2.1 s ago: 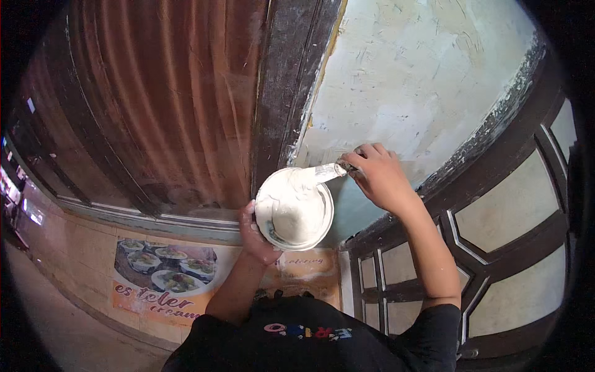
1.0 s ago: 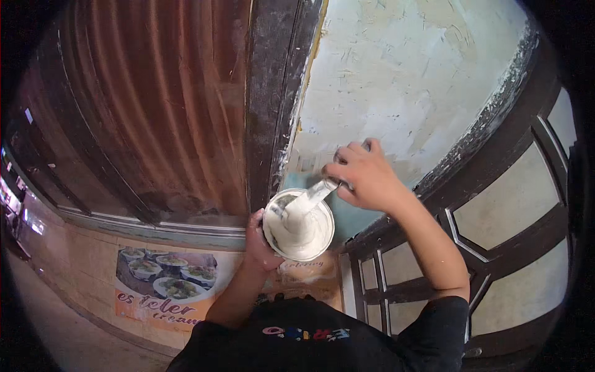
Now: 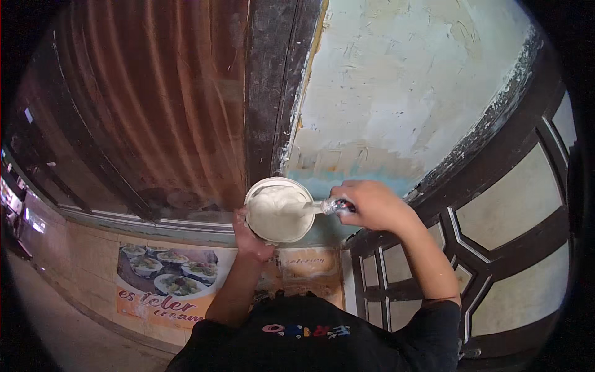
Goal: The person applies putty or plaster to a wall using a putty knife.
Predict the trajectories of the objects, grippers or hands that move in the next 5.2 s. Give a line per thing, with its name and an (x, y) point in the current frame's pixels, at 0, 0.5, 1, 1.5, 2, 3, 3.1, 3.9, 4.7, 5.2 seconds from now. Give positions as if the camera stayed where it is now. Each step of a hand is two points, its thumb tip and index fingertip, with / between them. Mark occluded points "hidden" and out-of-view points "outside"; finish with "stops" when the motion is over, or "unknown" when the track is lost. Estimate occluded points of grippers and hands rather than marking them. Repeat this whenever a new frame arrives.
round white tub of putty: (280, 211) (278, 209) (283, 211) (282, 212) (290, 222) (281, 210) (283, 210) (277, 209) (278, 209) (267, 208)
putty knife with red and black handle: (326, 206) (320, 206) (307, 214) (339, 201) (338, 185) (328, 221) (323, 218) (326, 214) (319, 212) (325, 220)
left hand: (245, 204)/(269, 192) (246, 207)/(266, 192) (250, 210)/(270, 199) (246, 217)/(265, 200) (256, 219)/(277, 206) (249, 213)/(269, 197) (250, 213)/(270, 197) (247, 212)/(265, 197) (247, 211)/(264, 197) (236, 213)/(250, 196)
right hand: (345, 216)/(335, 199) (334, 214)/(327, 199) (326, 223)/(322, 212) (359, 214)/(356, 199) (357, 192)/(351, 178) (345, 232)/(343, 218) (339, 232)/(338, 218) (338, 227)/(338, 215) (331, 214)/(330, 216) (337, 227)/(339, 222)

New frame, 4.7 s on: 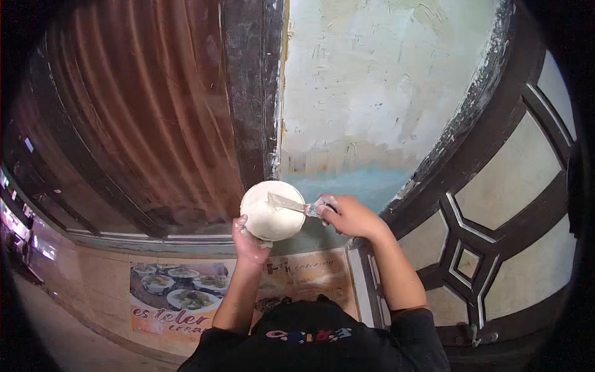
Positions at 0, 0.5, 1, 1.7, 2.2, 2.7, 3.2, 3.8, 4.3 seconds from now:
round white tub of putty: (272, 211) (263, 212) (251, 218) (224, 251) (242, 245) (252, 241) (249, 242) (275, 230) (299, 224)
putty knife with red and black handle: (311, 209) (318, 218) (318, 206) (308, 197) (319, 187) (333, 210) (340, 197) (353, 201) (360, 195)
left hand: (243, 216)/(259, 202) (233, 218)/(246, 202) (221, 227)/(233, 210) (199, 260)/(209, 243) (215, 252)/(228, 235) (224, 248)/(237, 232) (221, 251)/(233, 234) (247, 239)/(258, 222) (273, 232)/(282, 216)
right hand: (321, 210)/(322, 212) (331, 223)/(334, 218) (317, 214)/(322, 210) (313, 201)/(313, 200) (325, 194)/(324, 193) (333, 218)/(337, 216) (339, 203)/(344, 202) (350, 207)/(355, 203) (359, 199)/(364, 195)

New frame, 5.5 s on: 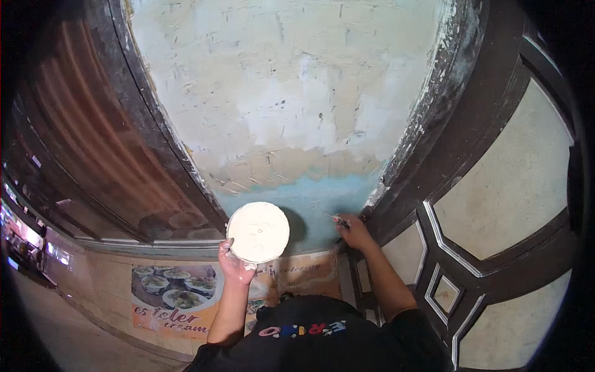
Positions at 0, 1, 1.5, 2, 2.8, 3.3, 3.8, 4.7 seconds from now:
round white tub of putty: (258, 232) (192, 247) (183, 247) (179, 248) (188, 250) (204, 246) (211, 244) (247, 240)
putty knife with red and black handle: (337, 219) (273, 197) (266, 205) (261, 221) (280, 186) (296, 185) (292, 211) (313, 209)
left hand: (228, 243)/(243, 224) (165, 256)/(180, 240) (156, 251)/(171, 238) (153, 252)/(168, 239) (162, 255)/(177, 241) (175, 250)/(190, 236) (180, 250)/(196, 234) (216, 246)/(233, 229)
right hand: (335, 228)/(335, 217) (275, 211)/(277, 204) (265, 215)/(268, 213) (261, 225)/(265, 222) (282, 202)/(284, 197) (296, 198)/(297, 193) (291, 216)/(292, 211) (314, 213)/(314, 213)

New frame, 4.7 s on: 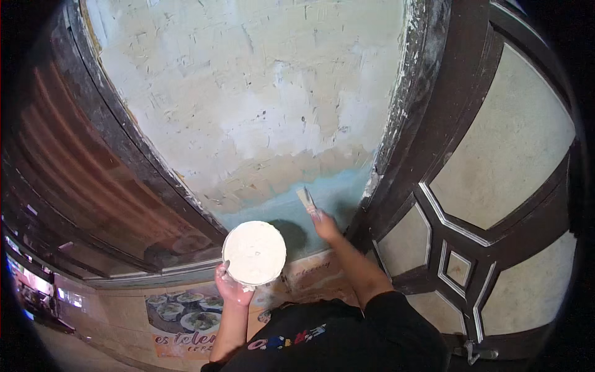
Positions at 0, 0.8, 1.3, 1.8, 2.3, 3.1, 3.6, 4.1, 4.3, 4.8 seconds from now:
round white tub of putty: (254, 253) (277, 241) (273, 224) (270, 226) (263, 250) (228, 258) (223, 253) (221, 253) (222, 253) (228, 247)
putty knife with red and black handle: (312, 210) (327, 183) (345, 199) (329, 204) (285, 222) (241, 241) (241, 233) (264, 223) (271, 218) (255, 213)
left hand: (224, 264)/(238, 245) (250, 252)/(262, 233) (246, 237)/(257, 217) (243, 241)/(254, 221) (235, 257)/(255, 242) (199, 264)/(216, 246) (194, 260)/(210, 243) (192, 261)/(209, 243) (193, 262)/(209, 242) (199, 256)/(216, 236)
right hand: (314, 214)/(314, 214) (330, 194)/(330, 194) (352, 207)/(350, 208) (345, 207)/(341, 193) (299, 226)/(295, 214) (256, 247)/(249, 235) (265, 236)/(250, 223) (285, 228)/(271, 216) (291, 221)/(280, 209) (273, 216)/(263, 201)

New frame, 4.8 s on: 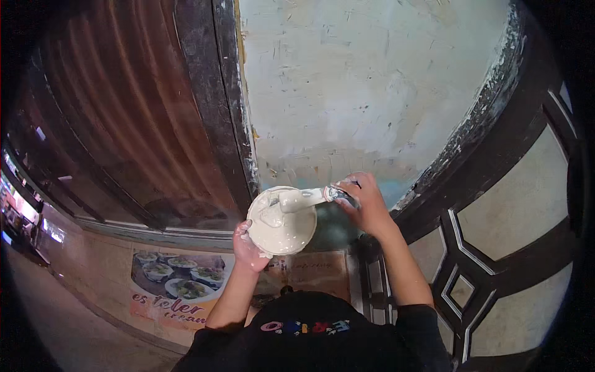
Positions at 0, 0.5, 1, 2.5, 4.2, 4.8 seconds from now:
round white tub of putty: (282, 220) (284, 220) (282, 219) (268, 224) (259, 223) (259, 225)
putty knife with red and black handle: (326, 193) (329, 197) (343, 203) (357, 176) (337, 171) (359, 173)
left hand: (248, 222)/(269, 206) (250, 221)/(271, 206) (250, 221)/(269, 205) (240, 231)/(253, 214) (229, 229)/(243, 212) (229, 233)/(242, 216)
right hand: (342, 201)/(340, 185) (343, 206)/(341, 191) (356, 213)/(353, 197) (366, 180)/(375, 174) (353, 179)/(362, 173) (370, 180)/(379, 176)

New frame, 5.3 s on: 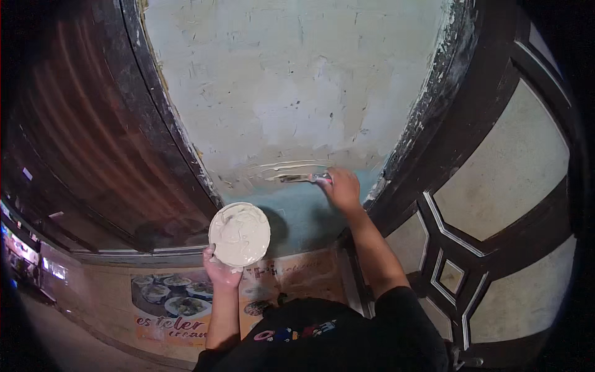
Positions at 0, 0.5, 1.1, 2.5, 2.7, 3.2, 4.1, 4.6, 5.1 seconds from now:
round white tub of putty: (239, 234) (244, 237) (231, 240) (188, 263) (184, 265) (188, 262) (205, 257) (221, 259) (237, 260)
putty knife with red and black handle: (312, 178) (294, 183) (320, 190) (272, 207) (269, 217) (272, 220) (306, 207) (303, 200) (316, 192)
left hand: (210, 247)/(222, 227) (217, 250)/(228, 229) (203, 252)/(215, 231) (162, 271)/(175, 254) (160, 271)/(173, 254) (163, 268)/(176, 252) (177, 262)/(192, 246) (191, 267)/(207, 248) (211, 267)/(226, 246)
right hand: (328, 180)/(335, 173) (311, 185)/(318, 175) (327, 196)/(328, 193) (273, 212)/(276, 211) (271, 224)/(275, 221) (272, 227)/(277, 224) (302, 214)/(304, 218) (301, 210)/(305, 210) (321, 201)/(323, 200)

